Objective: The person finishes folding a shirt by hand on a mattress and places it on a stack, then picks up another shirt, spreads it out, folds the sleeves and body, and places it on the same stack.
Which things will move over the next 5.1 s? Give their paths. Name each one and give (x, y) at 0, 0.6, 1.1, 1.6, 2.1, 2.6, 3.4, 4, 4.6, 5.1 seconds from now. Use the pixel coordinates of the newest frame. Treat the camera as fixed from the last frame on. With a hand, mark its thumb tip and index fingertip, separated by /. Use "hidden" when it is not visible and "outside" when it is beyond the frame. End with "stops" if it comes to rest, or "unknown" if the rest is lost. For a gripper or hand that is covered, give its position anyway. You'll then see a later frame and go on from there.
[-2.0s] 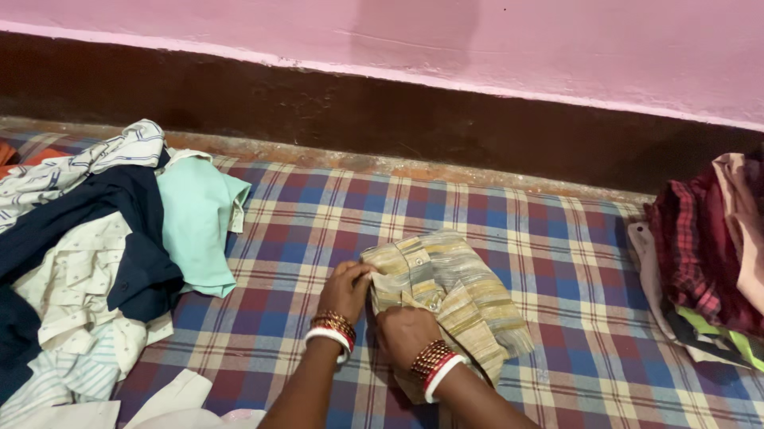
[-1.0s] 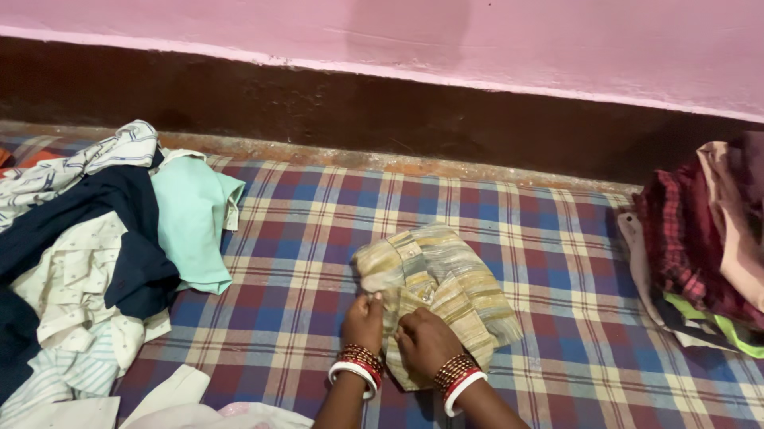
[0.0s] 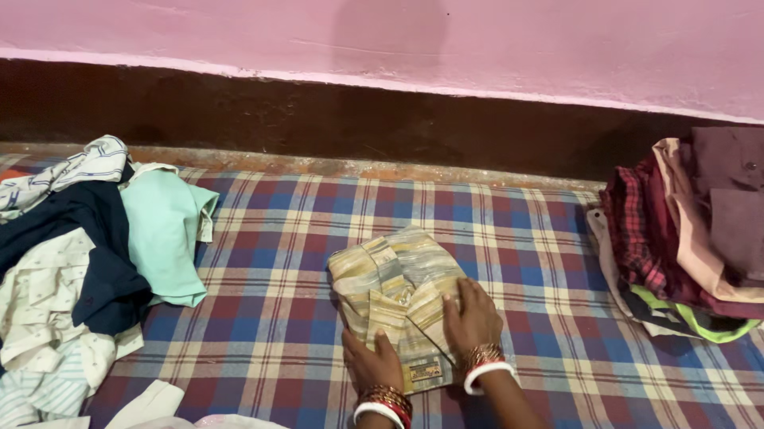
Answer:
beige and olive striped shirt: (401, 304) (403, 320) (395, 325) (412, 358) (505, 360) (648, 423) outside (742, 418) stops
left hand: (380, 337)/(343, 336) (380, 293)/(337, 261) (387, 328)/(366, 298) (397, 339)/(365, 328) (482, 333)/(450, 311) (622, 365)/(593, 355) (698, 403)/(690, 367) outside/(684, 398) (531, 369)/(528, 336) (332, 326)/(335, 286)
right hand: (445, 295)/(461, 278) (449, 277)/(471, 256) (408, 311)/(429, 284) (438, 358)/(449, 347) (553, 365)/(547, 341) outside outside outside (574, 409)/(609, 391) (391, 309)/(419, 266)

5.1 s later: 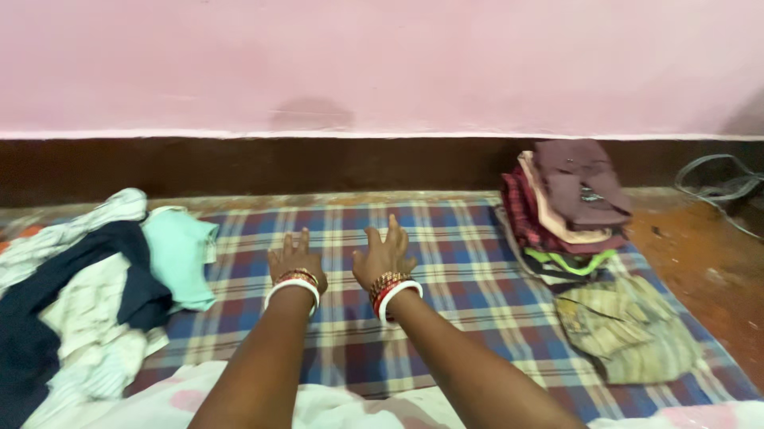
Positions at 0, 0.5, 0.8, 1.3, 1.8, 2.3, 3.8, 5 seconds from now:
navy blue shirt: (66, 265) (66, 265) (66, 265) (66, 265) (53, 269) (106, 271) (355, 276) (296, 280)
left hand: (320, 276)/(319, 257) (188, 285)/(178, 262) (199, 295)/(179, 280) (193, 299)/(146, 285) (180, 262)/(190, 261) (201, 253)/(238, 272) (251, 238)/(272, 245) (355, 265)/(359, 256)
right hand: (355, 256)/(369, 232) (238, 230)/(248, 203) (189, 254)/(196, 225) (195, 281)/(199, 265) (222, 218)/(220, 240) (301, 203)/(308, 213) (447, 236)/(449, 238) (393, 286)/(397, 275)

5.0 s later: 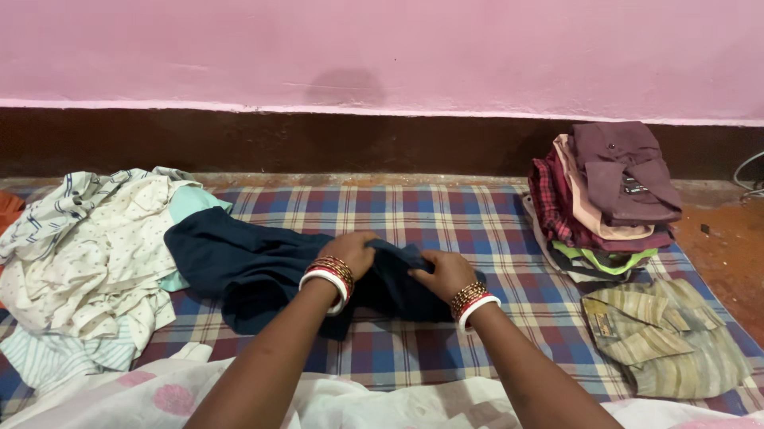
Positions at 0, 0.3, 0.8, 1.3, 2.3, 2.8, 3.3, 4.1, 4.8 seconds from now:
navy blue shirt: (304, 268) (324, 268) (287, 268) (297, 272) (274, 263) (293, 264) (299, 276) (338, 282) (349, 271)
left hand: (371, 251)/(376, 241) (313, 229)/(315, 217) (388, 288)/(372, 231) (273, 263)/(254, 261) (336, 261)/(343, 256) (344, 282)/(347, 269) (384, 286)/(365, 260) (337, 341)/(349, 298) (310, 273)/(304, 270)
right hand: (410, 274)/(415, 263) (469, 277)/(469, 260) (413, 257)/(405, 247) (418, 281)/(424, 276) (390, 278)/(387, 287) (429, 244)/(427, 236) (420, 252)/(410, 266) (406, 327)/(400, 298) (485, 279)/(486, 271)

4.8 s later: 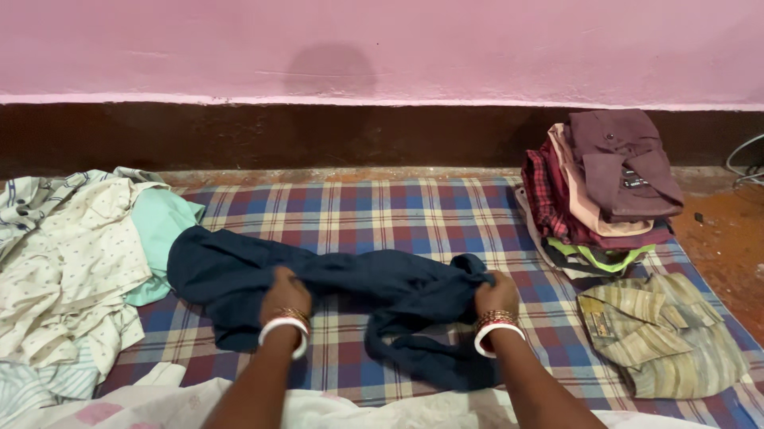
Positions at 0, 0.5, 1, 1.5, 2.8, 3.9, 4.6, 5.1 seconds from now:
navy blue shirt: (340, 280) (342, 284) (337, 285) (335, 286) (351, 287) (365, 339) (378, 329) (390, 341)
left hand: (296, 281)/(290, 278) (252, 273)/(253, 263) (204, 286)/(194, 289) (237, 270)/(217, 286) (305, 329)/(315, 301) (335, 297)/(328, 279) (367, 252)/(361, 228) (286, 309)/(283, 294)
right hand: (484, 283)/(485, 273) (454, 278)/(449, 277) (446, 335)/(446, 321) (420, 354)/(405, 326) (460, 296)/(445, 277) (426, 282)/(425, 274) (383, 248)/(389, 248) (478, 256)/(487, 266)

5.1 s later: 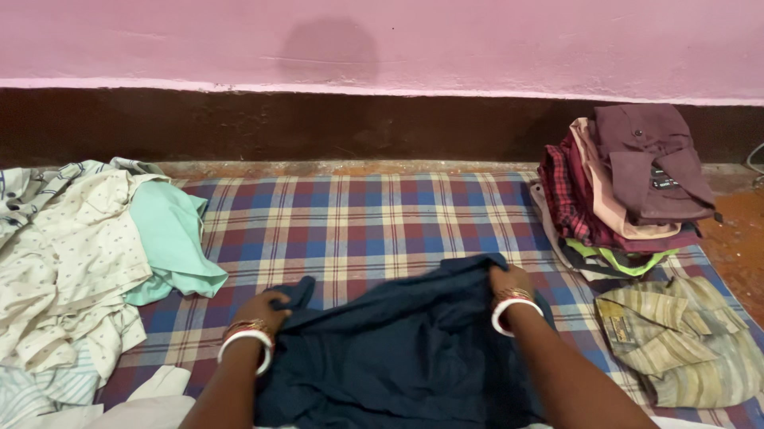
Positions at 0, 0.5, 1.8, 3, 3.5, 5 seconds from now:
navy blue shirt: (400, 352) (386, 358) (383, 293) (368, 293) (373, 333) (375, 298)
left hand: (289, 317)/(286, 301) (275, 333)/(275, 303) (230, 238)/(220, 255) (264, 326)/(267, 307) (273, 385)/(250, 398) (357, 293)/(350, 265)
right hand: (492, 262)/(500, 272) (429, 302)/(428, 273) (508, 197)/(517, 193) (432, 372)/(426, 339) outside/(467, 422) (518, 249)/(536, 245)

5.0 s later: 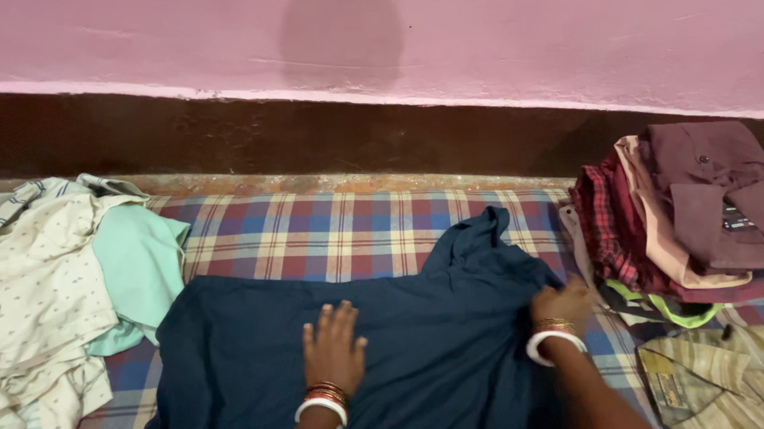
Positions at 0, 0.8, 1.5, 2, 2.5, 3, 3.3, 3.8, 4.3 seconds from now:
left hand: (362, 340)/(353, 305) (293, 320)/(257, 299) (279, 306)/(283, 280) (249, 266)/(246, 268) (237, 278)/(241, 263) (217, 358)/(227, 344) (276, 314)/(268, 296) (320, 318)/(305, 291) (363, 332)/(350, 301)
right hand: (549, 287)/(570, 282) (444, 321)/(461, 291) (473, 268)/(457, 252) (500, 246)/(495, 236) (509, 266)/(510, 247) (528, 326)/(519, 308) (455, 314)/(454, 292) (434, 312)/(440, 284) (464, 268)/(451, 251)

